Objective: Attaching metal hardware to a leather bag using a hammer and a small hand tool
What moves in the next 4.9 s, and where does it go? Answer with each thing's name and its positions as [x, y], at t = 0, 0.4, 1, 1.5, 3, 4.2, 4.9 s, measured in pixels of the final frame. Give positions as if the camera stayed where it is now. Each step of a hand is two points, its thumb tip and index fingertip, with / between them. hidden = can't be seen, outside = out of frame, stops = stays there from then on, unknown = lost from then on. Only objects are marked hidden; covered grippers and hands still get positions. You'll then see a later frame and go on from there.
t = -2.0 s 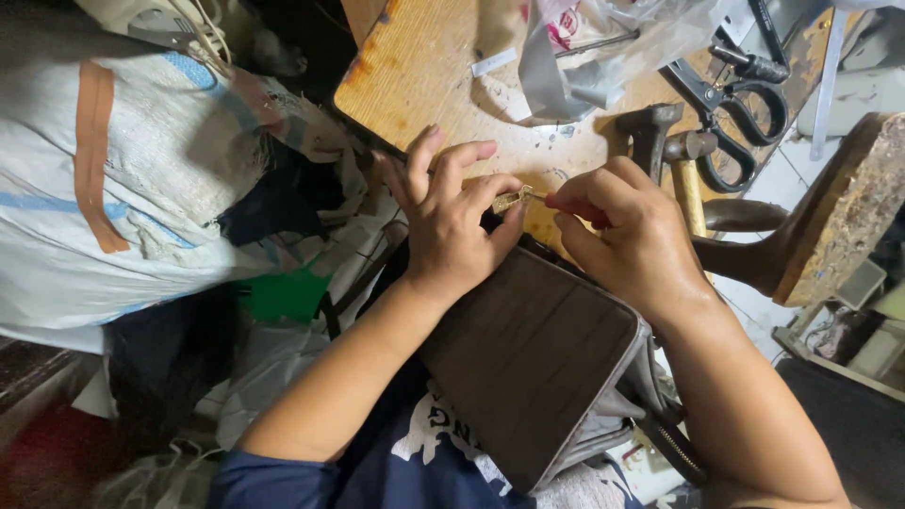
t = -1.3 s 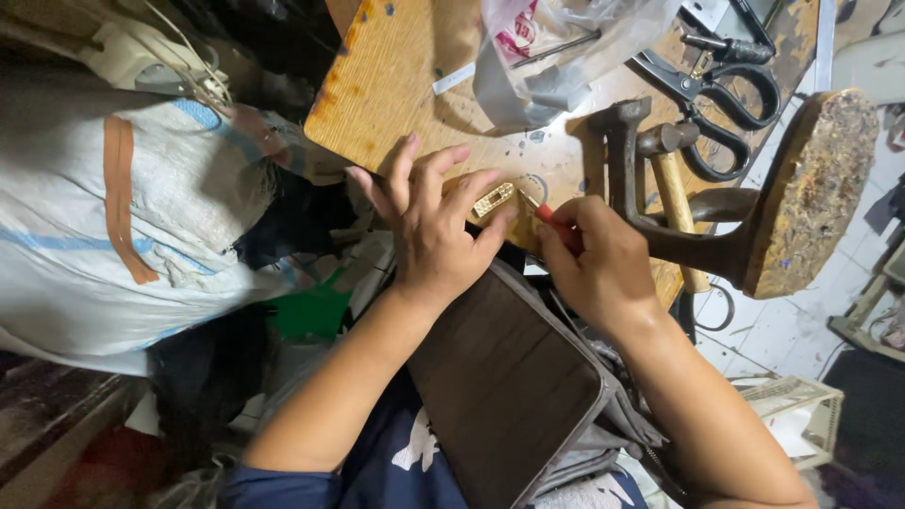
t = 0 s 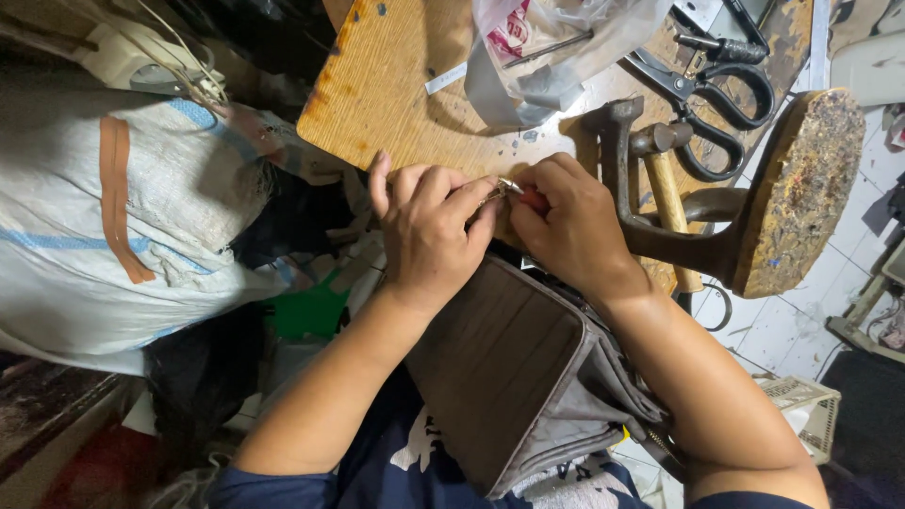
small gold metal clasp: [495, 192] [492, 196] [493, 191] [498, 177] [473, 188] [443, 163] [446, 161]
small red-handled screwdriver: [530, 198] [521, 192] [536, 187] [550, 192] [508, 209] [506, 200] [501, 201]
left hand: [495, 199]/[493, 184] [502, 199]/[487, 191] [499, 200]/[486, 186] [500, 190]/[488, 162] [463, 189]/[457, 191] [427, 163]/[439, 182] [432, 165]/[447, 173]
right hand: [520, 199]/[521, 183] [513, 200]/[522, 186] [524, 194]/[533, 178] [545, 203]/[541, 176] [494, 208]/[523, 219] [508, 203]/[535, 207] [508, 201]/[530, 207]

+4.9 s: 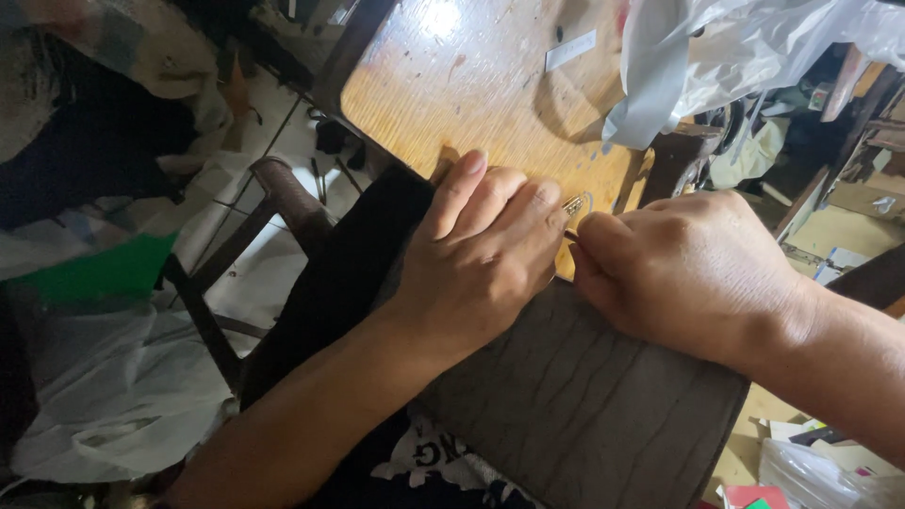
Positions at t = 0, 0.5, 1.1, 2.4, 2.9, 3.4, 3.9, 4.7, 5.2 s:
small gold metal clasp: [574, 205] [563, 208] [572, 216] [599, 250] [608, 258] [608, 258] [598, 244] [608, 222] [618, 234]
small red-handled screwdriver: [580, 240] [580, 239] [582, 237] [636, 269] [643, 267] [650, 271] [684, 264] [618, 296] [622, 300]
left hand: [560, 212]/[557, 214] [547, 225]/[551, 216] [551, 227]/[550, 216] [588, 262]/[590, 250] [593, 266]/[601, 254] [602, 271]/[604, 247] [575, 258]/[599, 235] [584, 231]/[604, 221] [595, 244]/[621, 230]
right hand: [591, 243]/[629, 263] [588, 248]/[632, 260] [610, 245]/[637, 264] [614, 282]/[636, 243] [627, 277]/[639, 249] [636, 279]/[648, 266] [666, 261]/[677, 239] [598, 296]/[626, 289] [606, 302]/[631, 298]

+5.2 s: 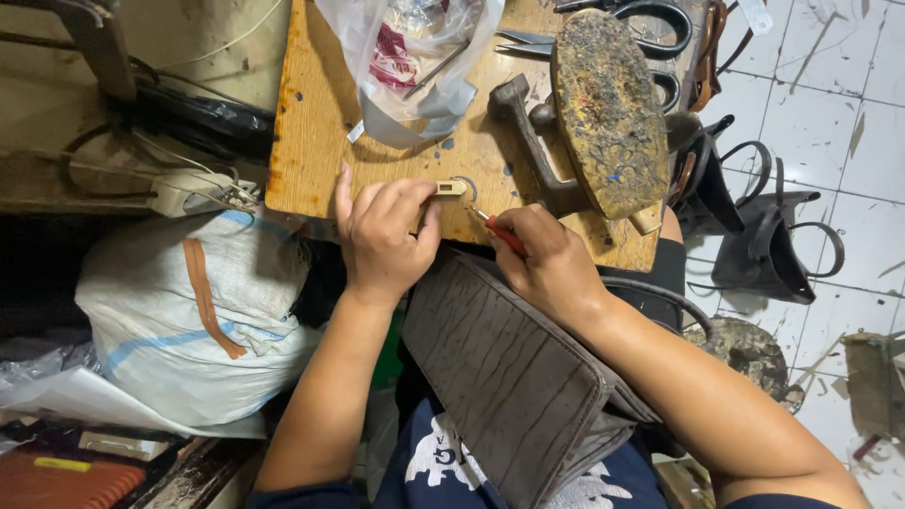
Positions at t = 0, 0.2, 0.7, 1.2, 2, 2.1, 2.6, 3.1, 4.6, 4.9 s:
small gold metal clasp: [448, 188] [454, 188] [447, 169] [428, 174] [429, 171] [429, 170] [429, 170] [428, 169] [423, 164] [420, 151]
small red-handled screwdriver: [502, 232] [505, 231] [484, 206] [477, 190] [461, 180] [461, 179] [461, 179] [460, 178] [454, 171] [476, 216]
left hand: [437, 201]/[436, 185] [455, 198]/[448, 177] [439, 175]/[441, 163] [416, 179]/[424, 159] [417, 180]/[423, 164] [416, 180]/[422, 164] [417, 179]/[423, 163] [419, 179]/[423, 165] [416, 177]/[411, 160] [416, 171]/[408, 153]
right hand: [496, 239]/[494, 226] [496, 238]/[496, 226] [476, 220]/[475, 208] [478, 202]/[468, 184] [468, 189]/[458, 177] [468, 189]/[458, 177] [466, 189]/[456, 177] [461, 187]/[455, 179] [463, 188]/[462, 179] [461, 218]/[466, 198]

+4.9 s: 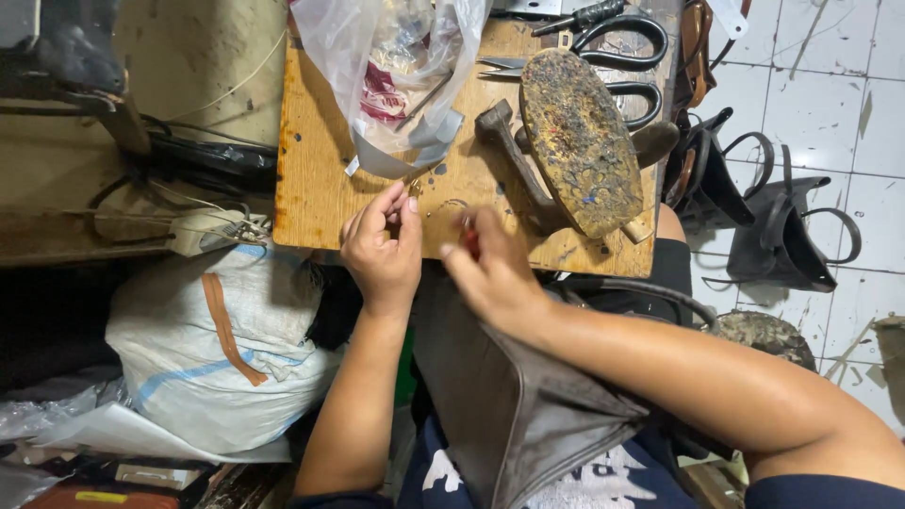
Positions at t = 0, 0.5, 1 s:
small gold metal clasp: [412, 181] [420, 197] [424, 200]
small red-handled screwdriver: [471, 238] [464, 209] [453, 196]
left hand: [410, 200]/[400, 184] [417, 206]/[404, 190] [421, 212]/[415, 197]
right hand: [456, 241]/[459, 221] [436, 205]/[432, 194] [434, 201]/[434, 184]

